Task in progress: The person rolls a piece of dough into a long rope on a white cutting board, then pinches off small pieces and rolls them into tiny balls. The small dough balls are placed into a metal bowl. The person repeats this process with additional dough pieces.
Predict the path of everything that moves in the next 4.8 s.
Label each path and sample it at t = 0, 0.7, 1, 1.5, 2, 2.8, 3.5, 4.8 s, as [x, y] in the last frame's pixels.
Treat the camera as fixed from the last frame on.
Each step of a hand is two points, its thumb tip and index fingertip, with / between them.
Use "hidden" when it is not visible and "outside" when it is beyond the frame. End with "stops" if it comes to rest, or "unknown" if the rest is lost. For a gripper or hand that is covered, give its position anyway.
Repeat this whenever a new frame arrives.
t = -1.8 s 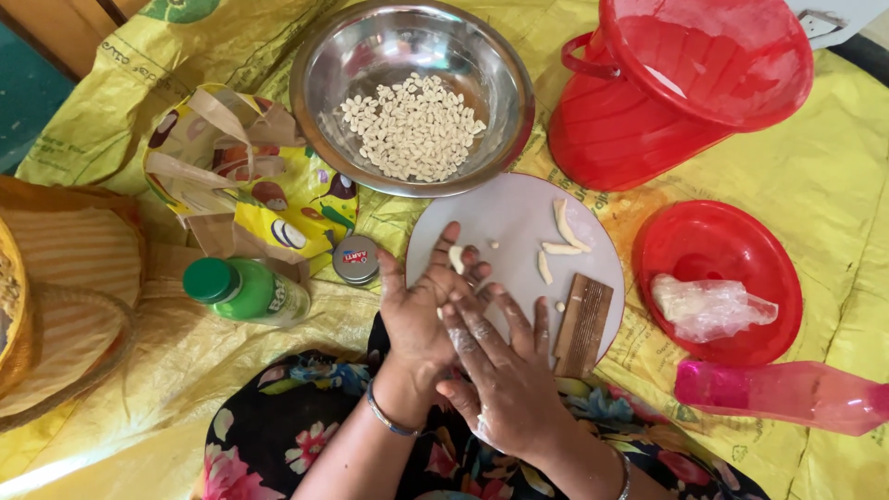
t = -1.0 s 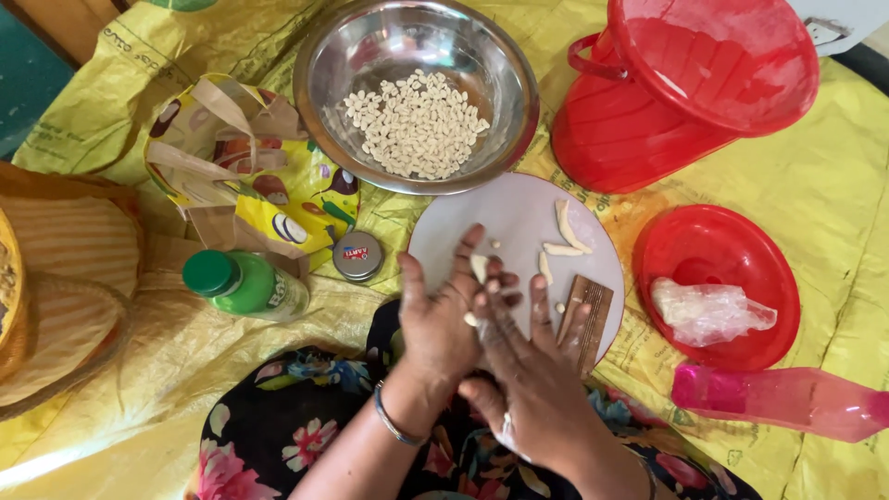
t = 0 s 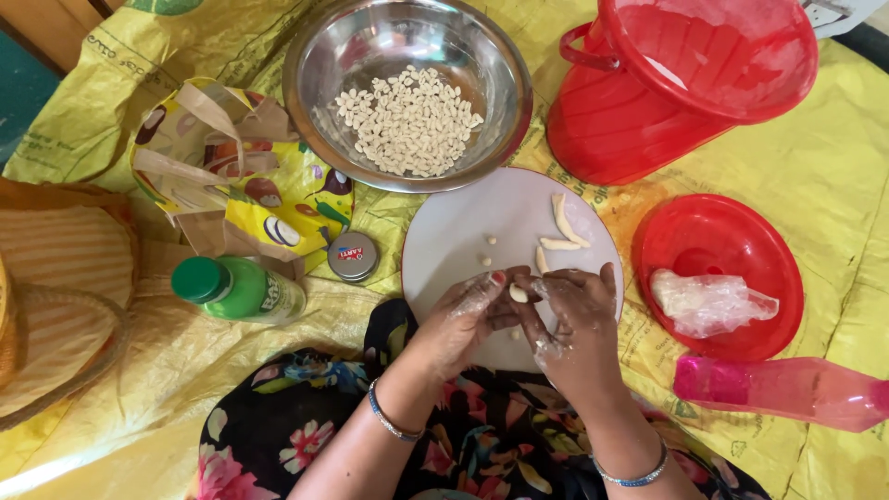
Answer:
small dough lump: [518, 293] [511, 293] [513, 294] [509, 302] [464, 268] [461, 279] hidden hidden
left hand: [492, 275]/[527, 277] [504, 287]/[514, 288] [508, 288]/[518, 287] [503, 300]/[512, 306] [448, 258]/[472, 269] [379, 249]/[457, 230] [377, 260]/[465, 230] [403, 255]/[499, 243]
right hand: [521, 308]/[522, 284] [519, 305]/[524, 288] [518, 306]/[524, 289] [523, 306]/[528, 302] [483, 314]/[487, 307] [461, 361]/[451, 323] [470, 414]/[440, 328] [450, 389]/[450, 303]

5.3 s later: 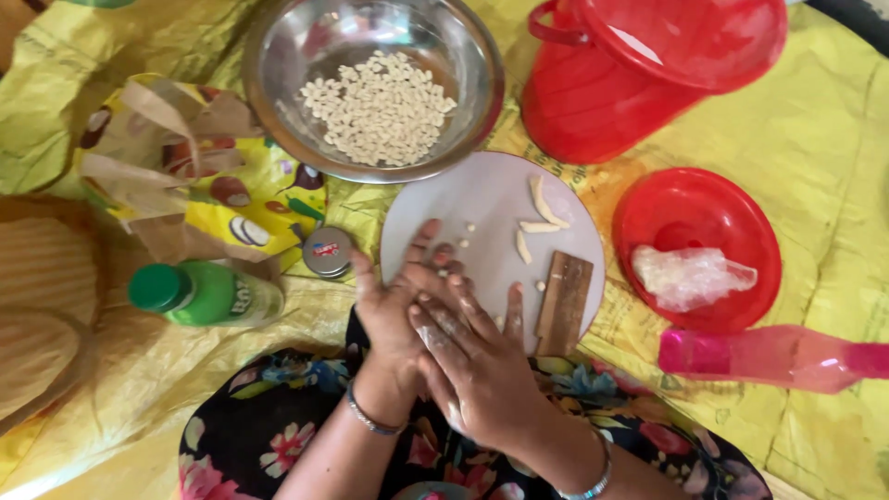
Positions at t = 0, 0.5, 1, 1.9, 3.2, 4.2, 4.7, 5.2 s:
short dough strip: [522, 246] [522, 246] [522, 246] [522, 246] [488, 315] [469, 319] [468, 327] [470, 327]
left hand: [354, 253]/[438, 234] [411, 257]/[405, 234] [384, 236]/[398, 229] [403, 240]/[418, 225] [456, 287]/[464, 276] [468, 302]/[469, 302] [454, 297]/[460, 293] [461, 299]/[463, 297]
right hand: [421, 366]/[417, 315] [500, 292]/[508, 269] [533, 291]/[532, 275] [444, 249]/[461, 226] [489, 309]/[498, 288] [498, 295]/[497, 286] [472, 331]/[463, 305] [466, 323]/[462, 308]

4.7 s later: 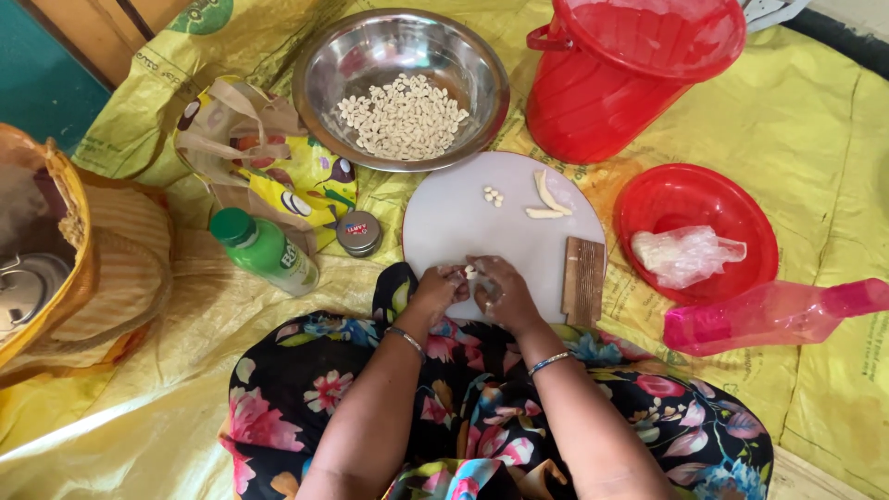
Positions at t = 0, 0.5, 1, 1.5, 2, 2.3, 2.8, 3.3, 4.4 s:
right hand: [477, 287]/[468, 263] [472, 281]/[468, 269] [476, 274]/[478, 270] [479, 269]/[481, 265] [474, 270]/[473, 264] [480, 264]/[478, 263] [481, 269]/[479, 263] [475, 270]/[471, 265] [469, 273]/[474, 255]

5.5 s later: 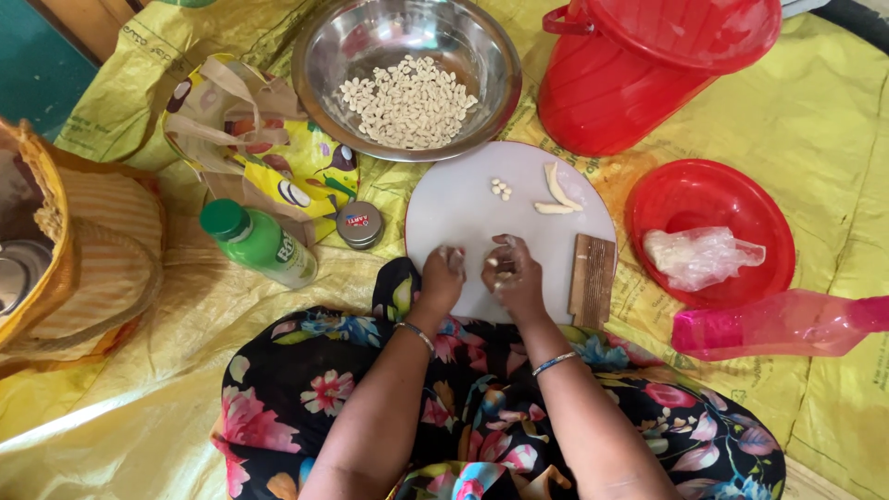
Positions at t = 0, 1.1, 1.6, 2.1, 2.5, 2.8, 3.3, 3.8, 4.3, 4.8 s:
left hand: [460, 251]/[463, 256] [474, 267]/[477, 261] [480, 273]/[481, 267] [468, 260]/[471, 255] [473, 262]/[475, 260] [468, 262]/[473, 257] [472, 265]/[476, 253] [473, 261]/[478, 261] stops
right hand: [485, 266]/[491, 242] [483, 274]/[485, 265] [498, 259]/[494, 252] [486, 270]/[480, 249] [482, 265]/[482, 255] [481, 262]/[478, 255] [483, 257]/[480, 259] [479, 263]/[480, 258] [478, 270]/[477, 232] [477, 271]/[484, 222]

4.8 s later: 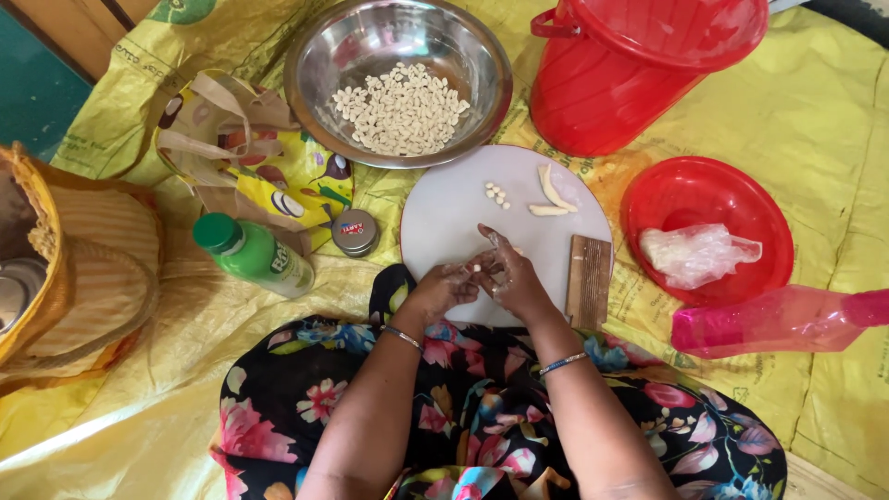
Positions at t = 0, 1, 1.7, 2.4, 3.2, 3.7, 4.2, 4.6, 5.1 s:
left hand: [470, 267]/[477, 272] [451, 255]/[460, 268] [473, 271]/[471, 268] [470, 266]/[470, 263] [466, 263]/[464, 256] [467, 263]/[469, 257] [466, 261]/[475, 264] [467, 264]/[474, 265] [469, 268]/[479, 274]
right hand: [475, 276]/[480, 227] [505, 294]/[495, 268] [483, 274]/[485, 264] [504, 270]/[500, 251] [476, 269]/[476, 264] [477, 267]/[476, 262] [472, 265]/[471, 258] [472, 272]/[468, 254] [481, 280]/[482, 269]

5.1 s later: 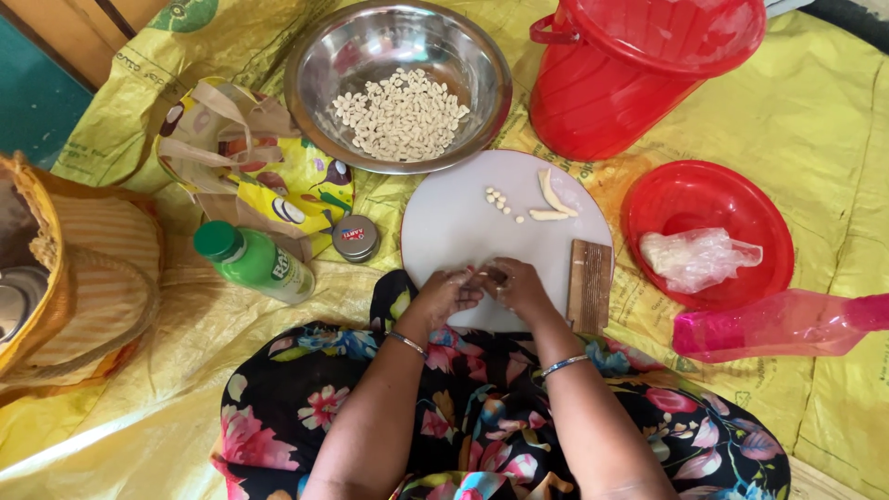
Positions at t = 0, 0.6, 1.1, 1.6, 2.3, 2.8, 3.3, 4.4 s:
right hand: [481, 283]/[482, 272] [483, 279]/[485, 274] [478, 280]/[480, 272] [533, 273]/[525, 259] [506, 233]/[519, 219] [498, 239]/[516, 227] [478, 274]/[484, 267] [487, 273]/[488, 265]

